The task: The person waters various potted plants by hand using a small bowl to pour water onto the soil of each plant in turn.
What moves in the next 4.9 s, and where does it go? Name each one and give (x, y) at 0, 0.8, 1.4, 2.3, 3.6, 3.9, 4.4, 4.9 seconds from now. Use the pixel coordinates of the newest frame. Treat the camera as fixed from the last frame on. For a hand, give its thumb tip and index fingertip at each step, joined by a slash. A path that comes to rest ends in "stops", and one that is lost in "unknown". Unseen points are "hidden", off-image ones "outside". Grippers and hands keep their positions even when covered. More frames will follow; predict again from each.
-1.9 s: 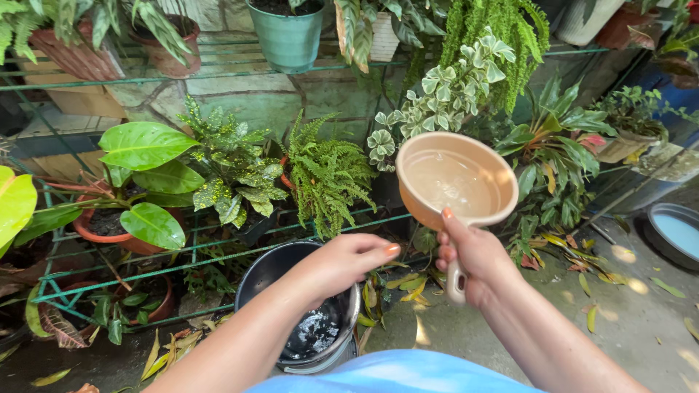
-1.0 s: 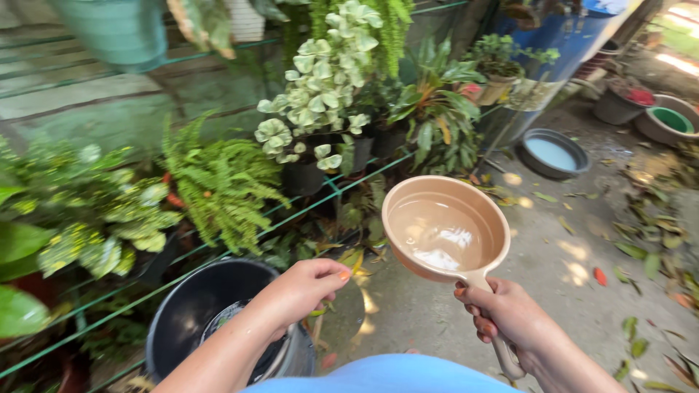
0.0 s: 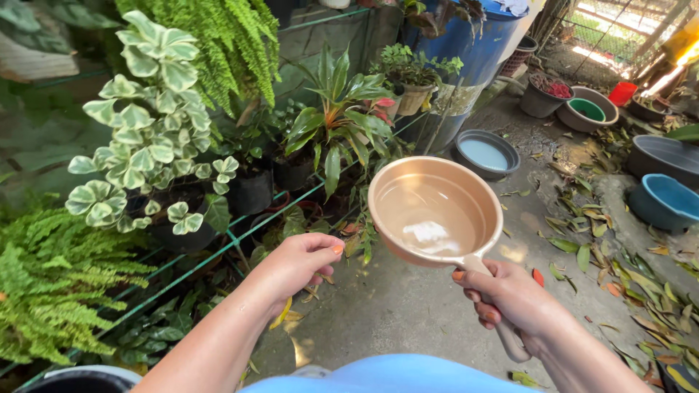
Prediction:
beige plastic water dipper: (435, 213) (483, 120) (518, 95) (521, 79) (464, 67) (456, 71) stops
left hand: (339, 252)/(345, 249) (414, 136)/(415, 144) (461, 98)/(461, 103) (474, 80)/(471, 84) (448, 47)/(441, 53) (445, 54)/(437, 59) (449, 57)/(441, 64) (449, 57)/(441, 64)
right hand: (458, 277)/(471, 286) (497, 165)/(505, 174) (533, 128)/(540, 136) (538, 103)/(543, 110) (486, 86)/(492, 91) (478, 88)/(482, 92) (470, 78)/(477, 79) (466, 80)/(474, 80)

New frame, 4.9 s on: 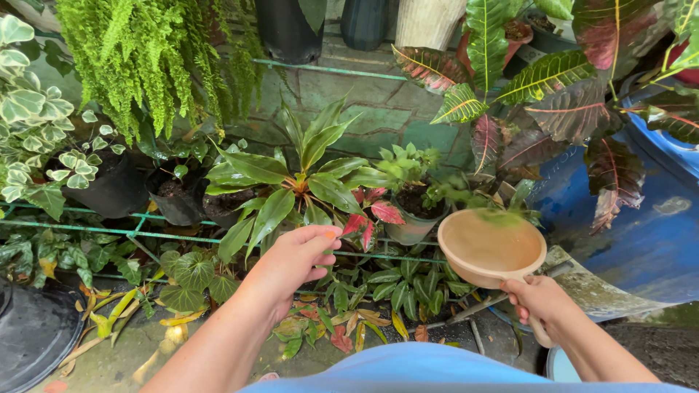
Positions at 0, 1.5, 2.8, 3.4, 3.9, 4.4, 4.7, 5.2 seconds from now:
beige plastic water dipper: (491, 249) (501, 233) (495, 223) (485, 220) (489, 216) (493, 212) (500, 213) (494, 209)
left hand: (332, 235)/(341, 234) (337, 241)/(344, 240) (336, 242)/(346, 238) (335, 243)/(342, 242) (336, 242)/(343, 242) (330, 245)/(338, 240) (326, 245)/(336, 241) (324, 249)/(335, 243)
right hand: (504, 284)/(516, 298) (508, 255)/(522, 266) (502, 243)/(511, 251) (493, 237)/(500, 241) (496, 239)/(501, 245) (499, 229)/(502, 234) (507, 234)/(516, 242) (500, 224)/(506, 227)

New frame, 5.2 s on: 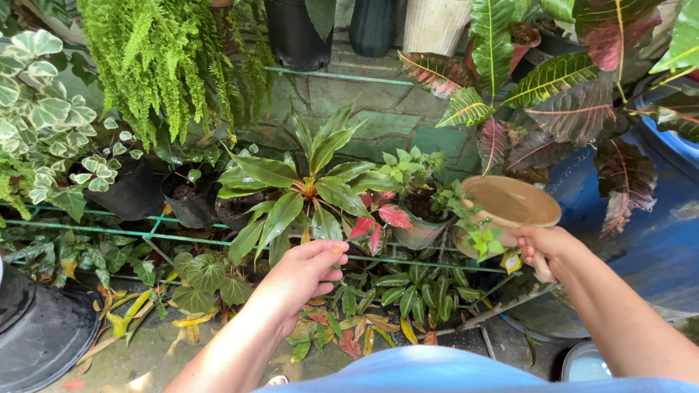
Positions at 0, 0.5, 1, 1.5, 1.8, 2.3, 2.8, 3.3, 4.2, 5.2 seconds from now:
beige plastic water dipper: (508, 215) (521, 223) (508, 215) (520, 228) (494, 265) (428, 271) (409, 236) (410, 201) (411, 210) (417, 244)
left hand: (335, 253)/(347, 248) (338, 255)/(348, 250) (336, 255)/(346, 252) (336, 254)/(347, 249) (336, 252)/(347, 246) (321, 256)/(333, 251) (282, 250)/(295, 243) (268, 250)/(282, 244) (266, 263)/(280, 256) (285, 259)/(298, 254)
right hand: (515, 230)/(521, 233) (532, 248)/(541, 257) (513, 229)/(514, 232) (530, 257)/(543, 267) (510, 297)/(520, 307) (453, 307)/(454, 317) (429, 266)/(440, 274) (424, 223)/(433, 227) (424, 228)/(432, 234) (440, 280)/(455, 288)

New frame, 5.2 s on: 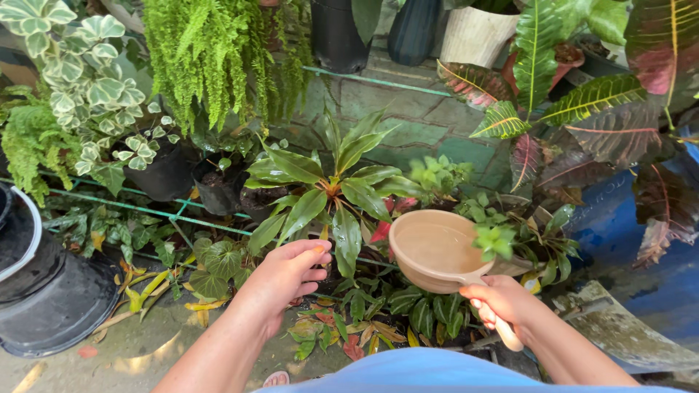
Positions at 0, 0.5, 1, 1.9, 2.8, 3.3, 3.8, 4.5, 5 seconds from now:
beige plastic water dipper: (441, 251) (467, 283) (531, 295) (594, 231) (600, 226) (601, 224) (597, 221) (598, 225) (599, 226)
left hand: (320, 251)/(329, 247) (355, 250)/(363, 247) (369, 253)/(377, 249) (360, 247)/(369, 245) (364, 248)/(372, 246) (362, 248)/(371, 247) (361, 250)/(369, 248) (363, 252)/(372, 250) (366, 252)/(373, 252)
right hand: (462, 289)/(478, 297) (486, 333)/(496, 346) (541, 342)/(549, 353) (601, 254)/(610, 264) (606, 249)/(612, 255) (610, 239)/(618, 245) (600, 242)/(608, 251) (602, 244)/(610, 253) (611, 241)/(614, 245)

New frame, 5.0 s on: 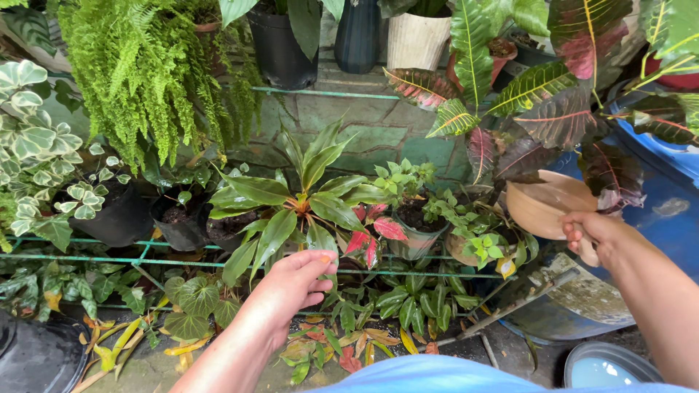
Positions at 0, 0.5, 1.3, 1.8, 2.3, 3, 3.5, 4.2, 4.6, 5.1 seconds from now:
beige plastic water dipper: (552, 205) (547, 207) (551, 215) (551, 207) (548, 213) (550, 207) (539, 233) (422, 282) (371, 226) (323, 198)
left hand: (327, 261)/(336, 260) (331, 258)/(339, 258) (331, 260)/(340, 259) (327, 263)/(338, 261) (326, 264)/(336, 261) (325, 263)/(336, 261) (334, 260)/(342, 261) (347, 274)/(350, 290) (410, 269)/(422, 313) (383, 228)/(395, 255)
right hand: (564, 217)/(567, 221) (554, 229)/(562, 235) (559, 236)/(565, 242) (562, 224)/(563, 228) (555, 231)/(563, 237) (554, 224)/(562, 232) (541, 268)/(552, 277) (452, 338)/(454, 344) (427, 263)/(419, 296) (391, 214)/(364, 260)

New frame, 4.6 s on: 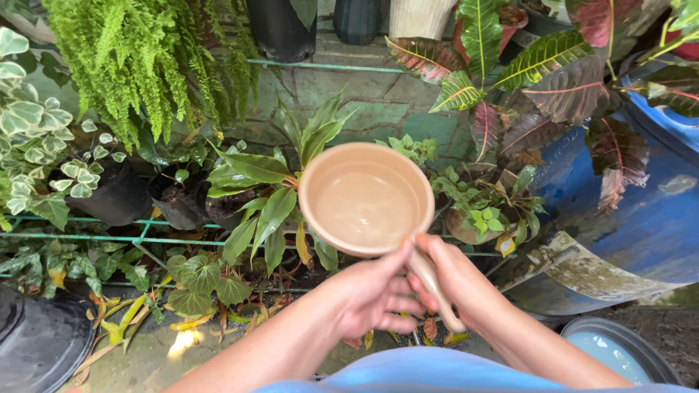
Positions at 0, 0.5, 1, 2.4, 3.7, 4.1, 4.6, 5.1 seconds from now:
beige plastic water dipper: (366, 201) (317, 170) (287, 166) (68, 145) (127, 138) (128, 128) (108, 139) (83, 143)
left hand: (405, 243)/(417, 287) (379, 201)/(390, 229) (332, 200)/(353, 205) (98, 186)/(98, 194) (149, 163)/(140, 170) (150, 165)/(143, 171) (139, 157)/(132, 164) (121, 161)/(117, 168)
right hand: (422, 237)/(413, 270) (387, 186)/(359, 234) (336, 231)/(320, 231) (294, 123)/(261, 133) (305, 158)/(281, 158) (301, 162)/(278, 162) stops

